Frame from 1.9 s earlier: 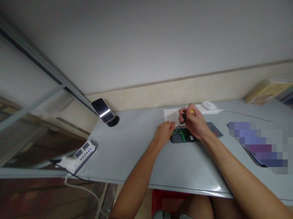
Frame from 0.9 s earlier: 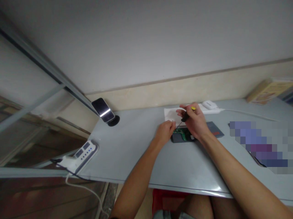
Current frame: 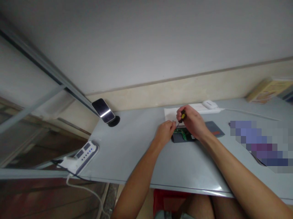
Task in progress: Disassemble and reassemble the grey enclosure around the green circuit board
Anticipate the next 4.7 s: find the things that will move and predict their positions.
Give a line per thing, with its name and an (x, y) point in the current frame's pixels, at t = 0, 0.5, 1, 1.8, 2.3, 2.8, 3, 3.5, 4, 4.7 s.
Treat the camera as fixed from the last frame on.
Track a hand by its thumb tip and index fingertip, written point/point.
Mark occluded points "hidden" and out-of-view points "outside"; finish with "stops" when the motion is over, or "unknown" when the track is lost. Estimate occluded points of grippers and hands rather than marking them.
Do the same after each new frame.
black and yellow screwdriver: (181, 119) (180, 120) (184, 118) (186, 119) (187, 120) (185, 117) (183, 117) (183, 118) (183, 117) (187, 118)
right hand: (188, 106)/(181, 112) (184, 107)/(179, 111) (188, 106)/(185, 112) (193, 104)/(190, 110) (193, 104)/(189, 112) (191, 104)/(187, 107) (189, 105)/(185, 109) (189, 109)/(185, 111) (189, 106)/(186, 109) (188, 108)/(191, 111)

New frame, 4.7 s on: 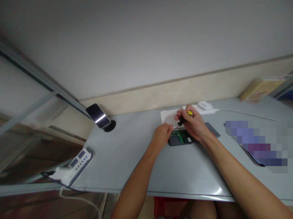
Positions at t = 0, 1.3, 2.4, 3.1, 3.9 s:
black and yellow screwdriver: (182, 121) (198, 130) (216, 127) (188, 121) (190, 122)
grey enclosure base with green circuit board: (180, 139) (179, 139) (187, 142) (180, 136) (181, 136)
grey enclosure lid with red logo: (212, 130) (192, 134) (188, 141) hidden hidden
left hand: (172, 125)/(171, 132) (176, 147)/(176, 130) (184, 148)/(180, 133) (167, 128)/(171, 132) (171, 127)/(171, 123)
right hand: (181, 111)/(185, 114) (203, 138)/(189, 126) (205, 123)/(202, 122) (190, 113)/(192, 119) (194, 114)/(193, 120)

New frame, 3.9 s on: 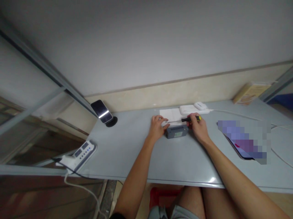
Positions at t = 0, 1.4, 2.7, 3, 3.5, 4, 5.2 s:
black and yellow screwdriver: (185, 120) (214, 118) (197, 110) (182, 114) (183, 114) (185, 114) (195, 115)
left hand: (168, 124)/(169, 121) (168, 121)/(172, 121) (183, 131)/(186, 127) (162, 118)/(166, 116) (168, 121)/(167, 120) (169, 121)/(168, 122) (168, 120)/(171, 119)
right hand: (190, 112)/(188, 118) (230, 107)/(218, 113) (209, 101)/(202, 105) (188, 109)/(186, 110) (192, 108)/(188, 110) (194, 107)/(189, 109) (210, 105)/(201, 108)

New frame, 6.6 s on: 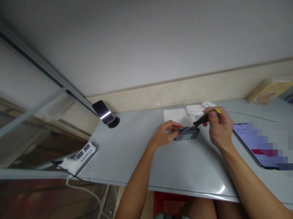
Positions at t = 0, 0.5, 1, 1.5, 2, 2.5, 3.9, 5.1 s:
black and yellow screwdriver: (201, 120) (200, 121) (188, 119) (195, 113) (188, 116) (188, 115) (188, 115) (200, 110)
grey enclosure base with green circuit board: (186, 134) (187, 134) (186, 134) (186, 134) (186, 134) (186, 134) (186, 134) (191, 139)
left hand: (177, 133)/(183, 128) (179, 133)/(183, 128) (178, 133)/(182, 128) (176, 128)/(177, 122) (168, 124)/(171, 123) (171, 125)/(171, 123) (172, 123)/(172, 121) (188, 152)/(189, 130)
right hand: (210, 111)/(204, 114) (208, 110)/(203, 113) (192, 116)/(184, 109) (206, 104)/(201, 110) (195, 108)/(194, 111) (196, 107)/(194, 110) (197, 108)/(195, 108) (211, 103)/(208, 106)

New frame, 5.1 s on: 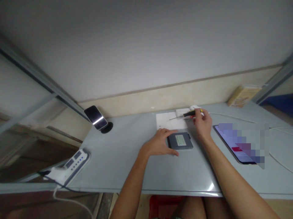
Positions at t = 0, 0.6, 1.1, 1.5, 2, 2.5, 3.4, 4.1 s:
black and yellow screwdriver: (188, 114) (202, 114) (201, 115) (198, 116) (202, 116) (191, 111) (176, 116) (175, 117)
grey enclosure base with green circuit board: (180, 141) (174, 131) stops
left hand: (178, 153)/(179, 132) (168, 130)/(167, 138) (172, 133)/(172, 127) (174, 134)/(174, 127) (175, 134)/(175, 128) (174, 133)/(176, 128) (154, 124)/(157, 122) (160, 126)/(161, 124)
right hand: (196, 107)/(194, 110) (214, 106)/(210, 109) (212, 107)/(209, 108) (209, 109)/(206, 109) (213, 108)/(211, 108) (196, 104)/(189, 101) (180, 110)/(180, 112) (180, 111)/(179, 112)

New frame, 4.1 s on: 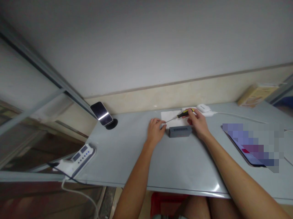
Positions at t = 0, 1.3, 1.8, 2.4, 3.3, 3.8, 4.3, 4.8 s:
black and yellow screwdriver: (181, 115) (182, 115) (185, 114) (191, 115) (196, 120) (207, 130) (220, 148) (218, 150)
grey enclosure base with green circuit board: (180, 129) (180, 129) (180, 129) (180, 129) (180, 129) (179, 130) (178, 137) (178, 138)
left hand: (165, 125)/(166, 122) (167, 124)/(166, 124) (166, 122)/(166, 120) (171, 127)/(173, 126) (170, 127)/(174, 126) (174, 130)/(176, 126) (169, 128)/(173, 131) (168, 144)/(170, 134)
right hand: (187, 109)/(185, 110) (189, 110)/(188, 109) (194, 108)/(191, 107) (199, 109)/(195, 107) (206, 114)/(204, 118) (220, 129)/(215, 129) (237, 145)/(229, 146) (235, 147)/(227, 148)

